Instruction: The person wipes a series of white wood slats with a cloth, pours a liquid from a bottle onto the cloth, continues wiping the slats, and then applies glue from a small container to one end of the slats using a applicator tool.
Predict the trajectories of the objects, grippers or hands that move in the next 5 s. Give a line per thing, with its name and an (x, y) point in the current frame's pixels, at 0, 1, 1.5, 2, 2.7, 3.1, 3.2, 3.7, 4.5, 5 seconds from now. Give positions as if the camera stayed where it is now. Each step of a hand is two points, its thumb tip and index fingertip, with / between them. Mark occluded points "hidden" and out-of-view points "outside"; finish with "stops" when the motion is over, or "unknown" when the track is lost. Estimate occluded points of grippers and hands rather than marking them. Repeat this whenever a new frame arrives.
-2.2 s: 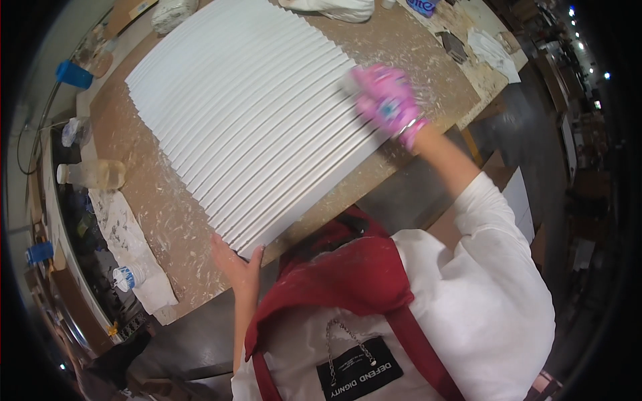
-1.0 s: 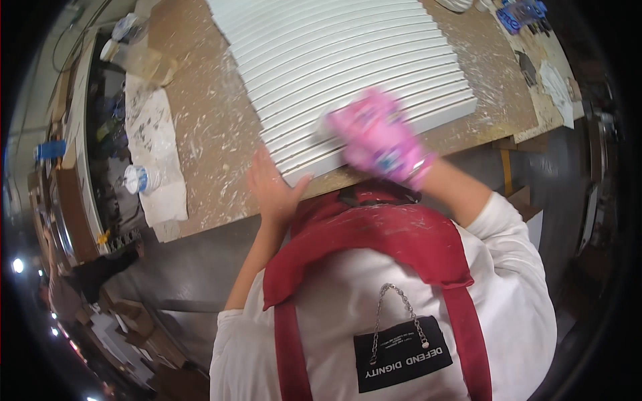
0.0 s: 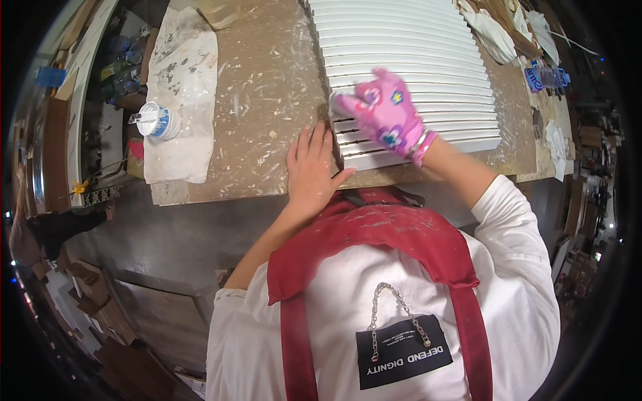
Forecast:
small gray-white sanding pad: (338, 103) (337, 138) (422, 97) (335, 106) (346, 53) (341, 42) (319, 71) (400, 44) (304, 25) (422, 17)
right hand: (366, 107)/(352, 91) (363, 143)/(346, 123) (420, 116)/(420, 91) (365, 115)/(351, 91) (348, 75)/(341, 64) (346, 52)/(349, 48) (341, 57)/(345, 65) (415, 59)/(412, 38) (328, 28)/(322, 19) (422, 28)/(423, 22)

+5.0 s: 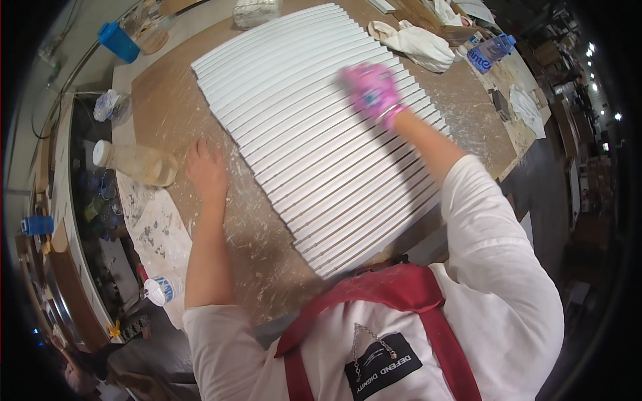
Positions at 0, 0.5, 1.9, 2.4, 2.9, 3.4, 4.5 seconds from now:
small gray-white sanding pad: (343, 78) (412, 62) (216, 130) (203, 110) (275, 56) (382, 33) (223, 97)
left hand: (218, 148)/(204, 139) (210, 150)/(198, 141) (216, 153)/(203, 143) (217, 154)/(203, 143) (214, 154)/(201, 142) (212, 153)/(200, 142) (211, 133)/(195, 126)
right hand: (348, 92)/(346, 84) (407, 72)/(407, 65) (233, 122)/(220, 114) (220, 100)/(213, 97) (278, 70)/(271, 65) (378, 45)/(376, 36) (238, 98)/(231, 92)

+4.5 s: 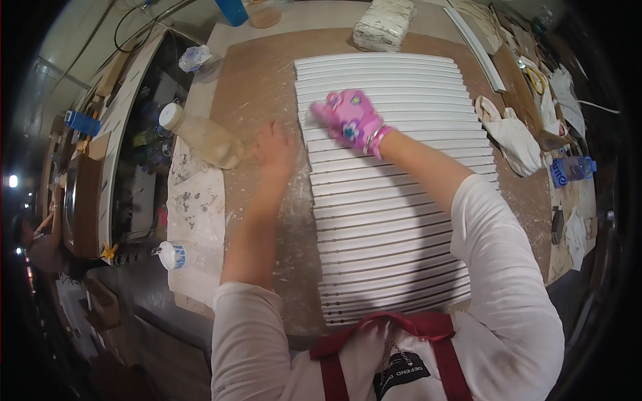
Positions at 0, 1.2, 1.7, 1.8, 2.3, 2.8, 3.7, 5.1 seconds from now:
small gray-white sanding pad: (317, 111) (418, 79) (480, 96) (411, 103) (304, 101) (445, 71) (437, 52) (367, 88)
left hand: (289, 135)/(276, 122) (284, 137)/(274, 122) (284, 135)/(273, 122) (283, 136)/(271, 123) (280, 138)/(270, 123) (278, 138)/(270, 123) (278, 139)/(271, 124) (285, 119)/(278, 108)
right hand: (331, 120)/(327, 110) (422, 93)/(417, 85) (472, 105)/(476, 103) (425, 110)/(431, 109) (322, 99)/(325, 96) (458, 78)/(457, 71) (449, 61)/(447, 53) (384, 89)/(377, 67)

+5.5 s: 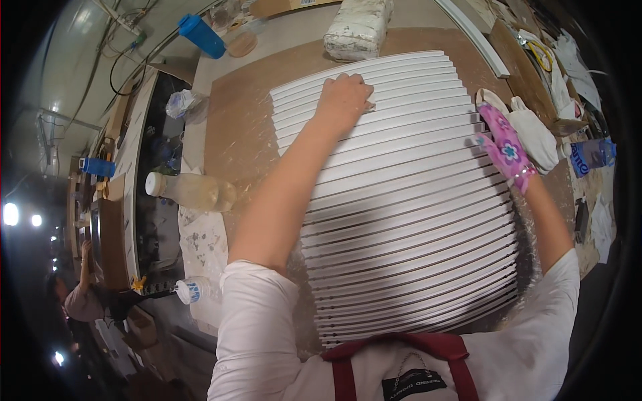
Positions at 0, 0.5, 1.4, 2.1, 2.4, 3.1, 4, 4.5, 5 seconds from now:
small gray-white sanding pad: (367, 104) (307, 87) (358, 61) (258, 93) (285, 76) (379, 63) (268, 87) (343, 77) (294, 117)
left hand: (367, 108)/(368, 94) (315, 93)/(303, 82) (355, 68)/(348, 55) (258, 102)/(252, 90) (287, 85)/(280, 71) (376, 67)/(366, 53) (275, 94)/(263, 86) (344, 90)/(334, 77) (289, 126)/(279, 112)
right hand: (479, 133)/(480, 107) (446, 120)/(446, 90) (402, 79)/(414, 58) stops

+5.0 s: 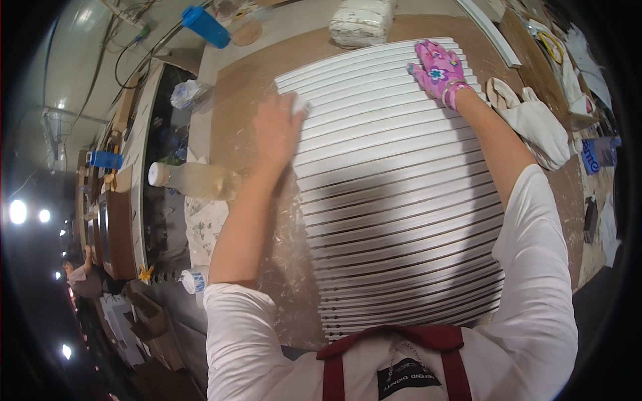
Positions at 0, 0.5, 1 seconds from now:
small gray-white sanding pad: (300, 104) (374, 48) (384, 81)
left hand: (294, 114)/(284, 99) (365, 53)/(356, 41) (375, 81)/(364, 69)

